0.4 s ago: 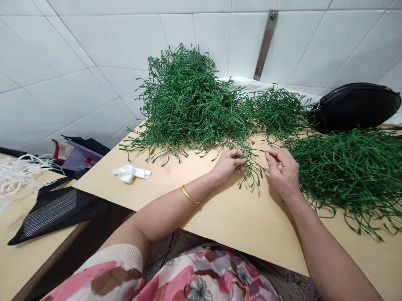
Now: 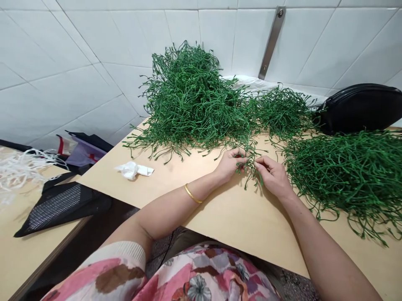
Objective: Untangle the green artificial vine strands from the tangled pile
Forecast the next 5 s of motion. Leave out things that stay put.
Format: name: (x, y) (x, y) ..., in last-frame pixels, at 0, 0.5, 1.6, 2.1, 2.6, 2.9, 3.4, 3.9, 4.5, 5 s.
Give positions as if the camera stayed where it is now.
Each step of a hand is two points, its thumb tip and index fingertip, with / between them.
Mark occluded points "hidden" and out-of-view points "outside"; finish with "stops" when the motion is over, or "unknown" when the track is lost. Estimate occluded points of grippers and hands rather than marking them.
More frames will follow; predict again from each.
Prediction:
green artificial vine sprig: (251, 166) (249, 167) (251, 170) (249, 168) (246, 169) (251, 168) (250, 168) (253, 171) (231, 163) (255, 166)
left hand: (250, 160)/(245, 157) (251, 165)/(247, 162) (253, 165)/(247, 162) (253, 166)/(251, 168) (254, 165)/(245, 163) (256, 163)/(248, 164) (256, 164)/(251, 164) (251, 169)/(252, 169) (245, 158)/(242, 156) (249, 162)/(250, 157)
right hand: (256, 164)/(254, 168) (251, 160)/(251, 164) (256, 166)/(252, 166) (254, 162)/(255, 168) (268, 153)/(270, 160) (268, 153)/(272, 159) (259, 158)/(254, 156) (258, 166)/(252, 165) (257, 178)/(262, 184) (346, 142)/(342, 141)

